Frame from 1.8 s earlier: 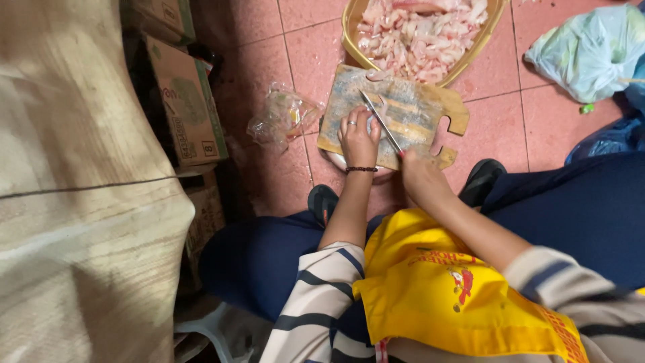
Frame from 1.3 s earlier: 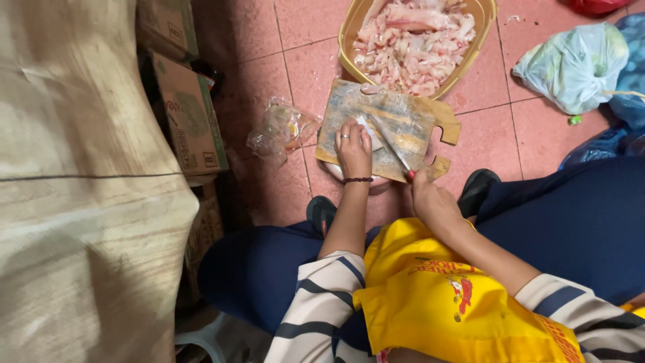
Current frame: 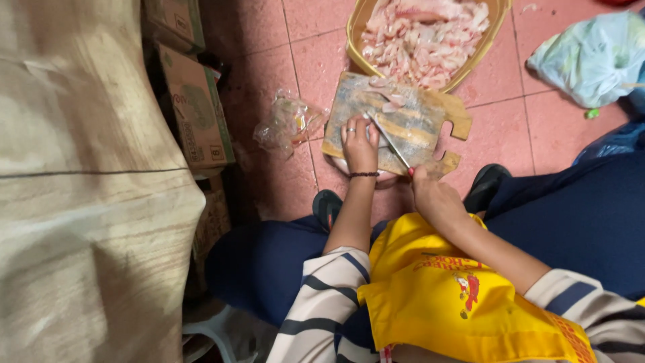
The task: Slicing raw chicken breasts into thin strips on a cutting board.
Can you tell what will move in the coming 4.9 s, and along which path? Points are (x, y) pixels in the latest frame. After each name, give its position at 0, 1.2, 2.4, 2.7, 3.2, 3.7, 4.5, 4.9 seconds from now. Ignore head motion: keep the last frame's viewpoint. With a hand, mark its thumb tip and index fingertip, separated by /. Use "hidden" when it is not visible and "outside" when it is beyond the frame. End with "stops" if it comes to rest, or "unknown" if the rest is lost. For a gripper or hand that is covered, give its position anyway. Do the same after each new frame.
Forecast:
red-handled knife: (392, 147) (374, 123) (390, 147) (422, 108) (400, 135) (404, 136) (410, 133) (392, 132)
small pale chicken piece: (369, 130) (369, 132) (371, 134) (371, 135) (378, 129) (380, 124) (376, 124) (373, 123)
left hand: (372, 125)/(371, 124) (369, 124)/(369, 124) (367, 126)/(366, 126) (371, 129)/(366, 125) (386, 132)/(376, 121) (388, 129)/(379, 118) (380, 129)/(375, 117) (380, 128)/(375, 120)
right hand: (416, 182)/(422, 180) (396, 160)/(402, 159) (412, 173)/(414, 177) (448, 143)/(452, 135) (427, 171)/(431, 170) (430, 174)/(439, 166) (428, 172)/(439, 156) (429, 166)/(424, 161)

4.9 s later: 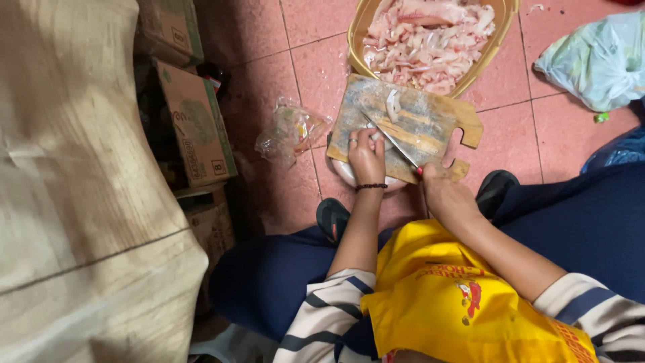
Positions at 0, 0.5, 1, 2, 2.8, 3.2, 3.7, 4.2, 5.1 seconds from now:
red-handled knife: (395, 146) (401, 161) (394, 149) (385, 140) (392, 154) (382, 143) (384, 142) (408, 143) (448, 50)
wooden cutting board: (401, 128) (401, 128) (401, 128) (401, 128) (401, 128) (401, 128) (401, 128) (401, 128) (390, 121)
left hand: (382, 141)/(377, 133) (381, 144)/(375, 135) (381, 144)/(375, 135) (377, 142)/(371, 135) (374, 144)/(367, 136) (375, 143)/(368, 136) (375, 137)/(369, 130) (368, 140)/(365, 130) (333, 142)/(316, 126)
right hand: (433, 182)/(428, 177) (435, 204)/(436, 201) (426, 189)/(427, 187) (413, 175)/(415, 174) (426, 195)/(429, 192) (410, 176)/(409, 174) (410, 177)/(413, 179) (430, 181)/(439, 178) (463, 83)/(473, 79)

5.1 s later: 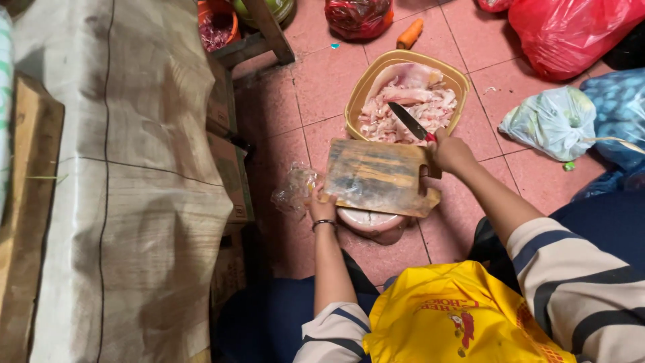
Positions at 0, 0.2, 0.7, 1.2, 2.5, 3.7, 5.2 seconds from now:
red-handled knife: (413, 124) (428, 143) (439, 179) (454, 116) (477, 104) (453, 121) (377, 215)
wooden cutting board: (380, 177) (368, 198) (371, 205) (379, 199) (370, 203) stops
long pink chicken piece: (406, 96) (406, 96) (406, 96) (406, 96) (401, 107) (386, 166) (369, 194)
left hand: (335, 196)/(321, 184) (320, 205)/(310, 193) (319, 197)/(311, 185) (339, 172)/(328, 160) (413, 115)/(409, 118) (393, 174)/(373, 162) (365, 207)/(357, 195)
right hand: (428, 145)/(436, 142) (442, 160)/(447, 165) (463, 194)/(462, 197) (500, 133)/(489, 119) (507, 106)/(502, 108) (492, 131)/(490, 130) (407, 252)/(406, 243)

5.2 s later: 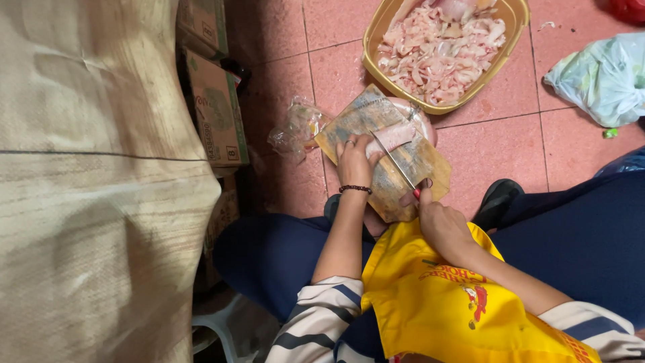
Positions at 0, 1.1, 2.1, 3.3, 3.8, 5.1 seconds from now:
long pink chicken piece: (387, 140) (376, 158) (380, 162) (376, 151) (376, 151) (371, 152)
left hand: (381, 155)/(373, 140) (374, 155)/(365, 144) (386, 178)/(377, 142) (377, 147)/(373, 139) stops
right hand: (427, 209)/(425, 199) (422, 200)/(429, 192) (424, 193)/(428, 186) (419, 194)/(422, 192) (423, 197)/(422, 192) (430, 213)/(439, 209)

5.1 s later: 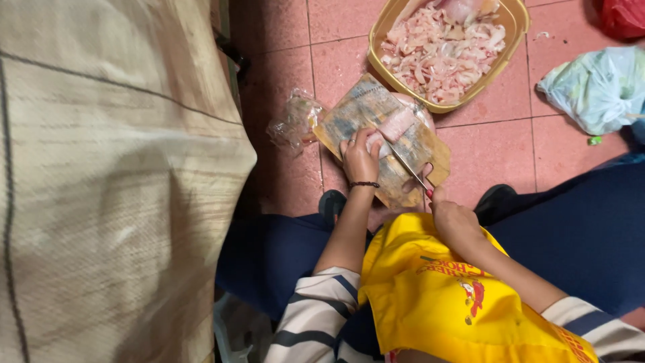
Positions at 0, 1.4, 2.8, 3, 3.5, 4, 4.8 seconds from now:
red-handled knife: (404, 163) (395, 151) (407, 141) (398, 151) (401, 153) (389, 138) (400, 154)
long pink chicken piece: (376, 145) (379, 150) (388, 162) (389, 160) (387, 149) stops
cut pink chicken chunk: (397, 124) (397, 124) (405, 108) stops
left hand: (381, 145)/(374, 133) (381, 150)/(376, 140) (386, 158)/(380, 151) (384, 151)/(379, 150) (383, 144)/(381, 134) stops
right hand: (431, 209)/(440, 206) (423, 194)/(426, 190) (431, 176)/(436, 175) (422, 182)/(427, 183) (425, 195)/(432, 190) (417, 176)/(418, 166) (431, 193)/(432, 188)

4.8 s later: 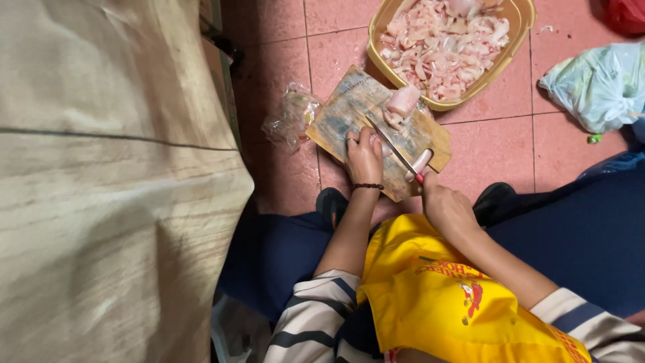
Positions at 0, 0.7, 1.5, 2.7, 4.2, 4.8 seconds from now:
red-handled knife: (397, 152) (403, 168) (391, 142) (393, 151) (397, 157) (399, 156)
left hand: (377, 140)/(375, 134) (379, 142)/(375, 137) (379, 138)/(374, 133) (373, 138)/(368, 134) (375, 140)/(372, 138) (382, 149)/(376, 148)
right hand: (427, 194)/(428, 188) (425, 205)/(427, 198) (419, 182)/(420, 177) (427, 193)/(427, 188) (419, 197)/(430, 193) (424, 193)/(432, 191)

